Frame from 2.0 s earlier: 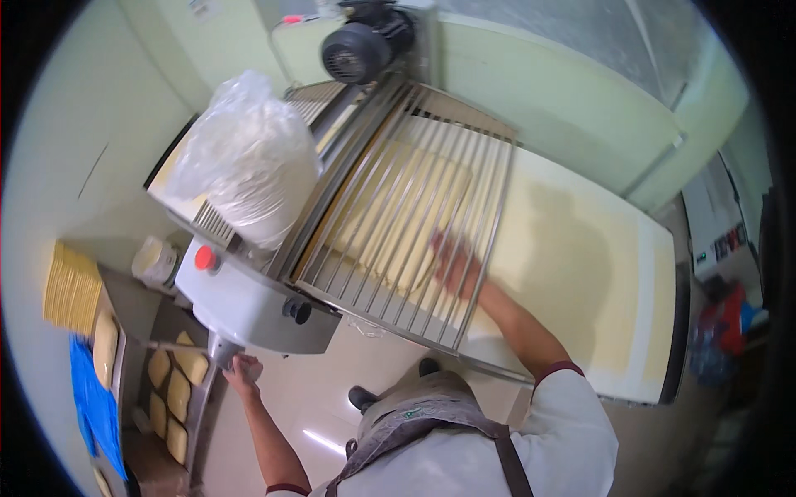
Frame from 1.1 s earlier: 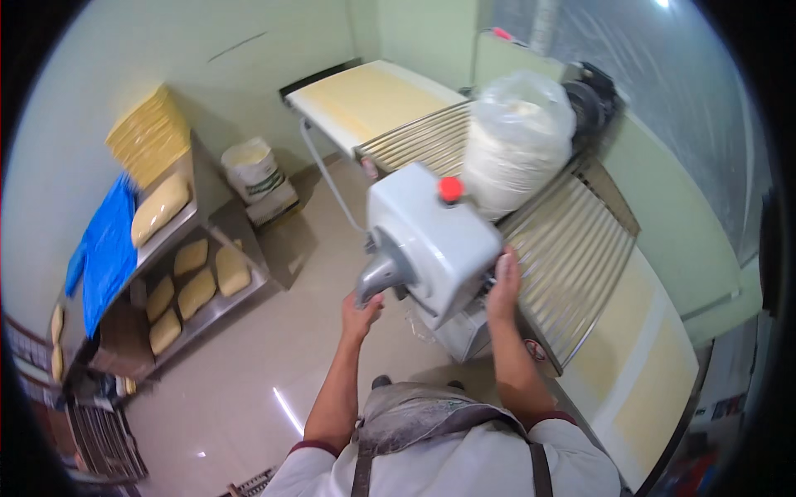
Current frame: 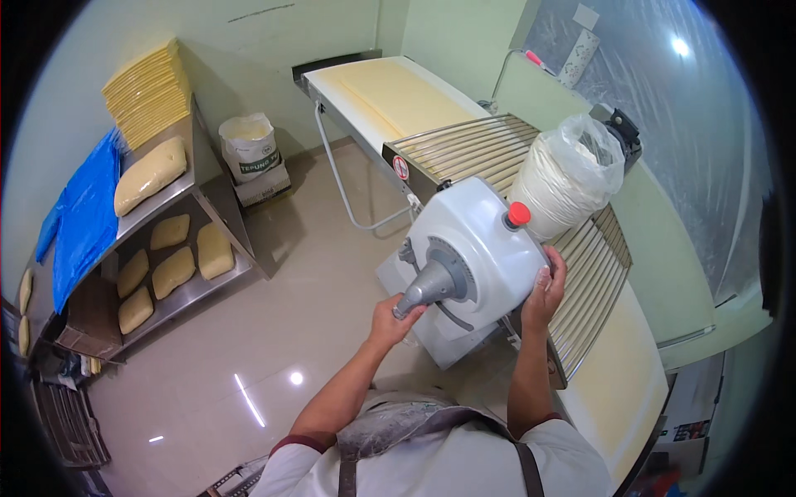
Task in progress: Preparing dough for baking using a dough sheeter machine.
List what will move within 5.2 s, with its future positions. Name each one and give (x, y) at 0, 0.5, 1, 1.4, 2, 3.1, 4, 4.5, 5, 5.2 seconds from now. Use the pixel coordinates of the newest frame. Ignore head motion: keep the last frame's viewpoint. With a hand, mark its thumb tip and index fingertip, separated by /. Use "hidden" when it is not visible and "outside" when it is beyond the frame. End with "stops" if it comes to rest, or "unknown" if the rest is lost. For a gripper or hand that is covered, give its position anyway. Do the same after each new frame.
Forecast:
pale yellow dough sheet: (404, 106) (404, 106) (404, 106) (487, 134) (627, 369) (627, 369) (627, 369) (627, 369) (620, 366) (612, 367)
gray sheeter thickness lever: (423, 290) (430, 287) (430, 287) (430, 287) (430, 287) (424, 293) (420, 289) (394, 284) hidden hidden
left hand: (425, 305)/(415, 303) (346, 243)/(348, 239) (404, 100)/(411, 109) (483, 114)/(494, 137) (433, 91)/(440, 101) (420, 316)/(412, 313) (410, 308)/(402, 309) (387, 291)/(371, 286) (388, 262)/(380, 259) (384, 263)/(379, 259)
right hand: (549, 262)/(549, 246) (564, 272)/(554, 263) (563, 303)/(556, 295) (560, 305)/(552, 301) (557, 296)/(546, 291) (434, 190)/(445, 192) (419, 190)/(431, 189) (566, 324)/(584, 315) (606, 341)/(618, 341) (629, 354)/(640, 360)

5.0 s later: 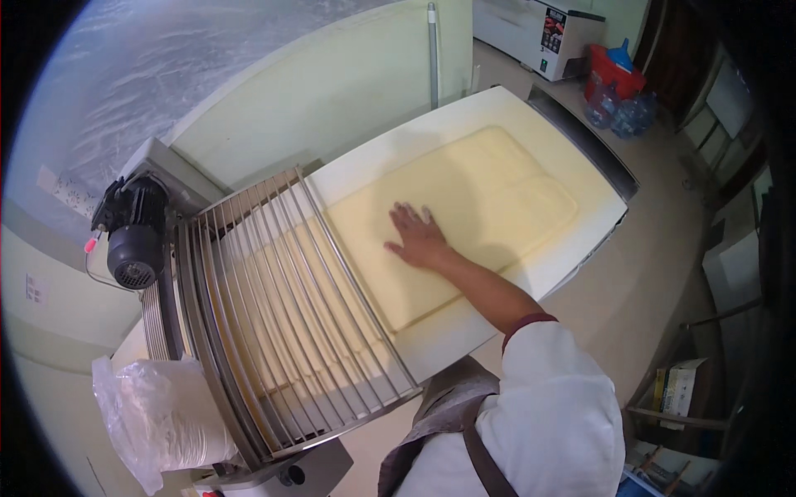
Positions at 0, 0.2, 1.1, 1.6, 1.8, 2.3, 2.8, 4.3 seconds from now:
pale yellow dough sheet: (429, 236) (433, 229) (294, 310) (387, 253) stops
left hand: outside outside outside outside outside outside outside outside/(203, 496)
right hand: (390, 238)/(397, 207) (423, 179)/(438, 154) (339, 234)/(342, 208) (368, 361)/(347, 368) (380, 296)/(360, 285) (275, 452)/(263, 440) (261, 424)/(257, 428) (136, 271)/(153, 295)

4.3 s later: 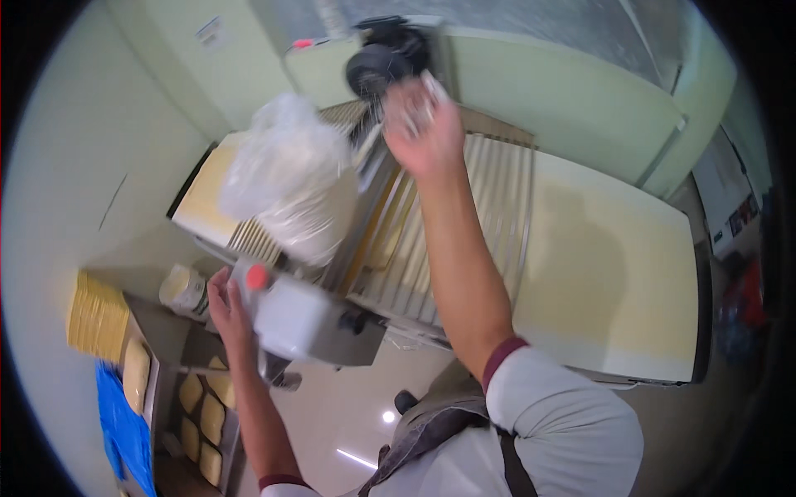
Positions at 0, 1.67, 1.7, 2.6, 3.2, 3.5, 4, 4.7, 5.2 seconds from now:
pale yellow dough sheet: (379, 224) (379, 224) (379, 224) (379, 224) (628, 247) (645, 253) (601, 305) (592, 325) (603, 301)
left hand: (234, 279)/(231, 272) (211, 251)/(216, 263) (211, 252)/(215, 264) (216, 257)/(216, 265) (221, 264)/(224, 269) (217, 258)/(220, 259) (235, 306)/(243, 305) (307, 360)/(298, 361) (308, 362)/(301, 363)
right hand: (430, 77)/(435, 102) (666, 333)/(676, 325) (655, 329)/(663, 323) (632, 248)/(647, 246) (611, 228)/(629, 225) (568, 296)/(594, 277) (551, 295)/(565, 274) (543, 295)/(554, 275) (549, 289)/(561, 268)

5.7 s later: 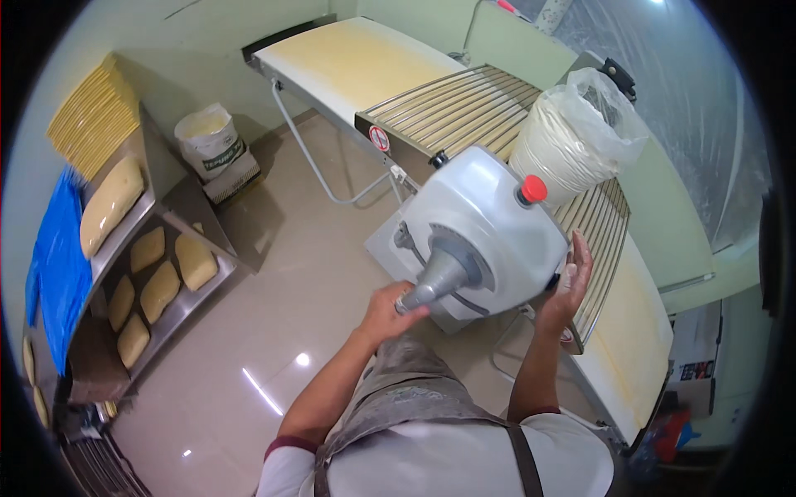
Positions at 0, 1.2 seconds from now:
pale yellow dough sheet: (626, 335) (406, 60)
gray sheeter thickness lever: (430, 282) (398, 167)
left hand: (426, 307)/(415, 294) (362, 71)/(369, 71)
right hand: (570, 260)/(580, 234) (338, 81)/(360, 78)

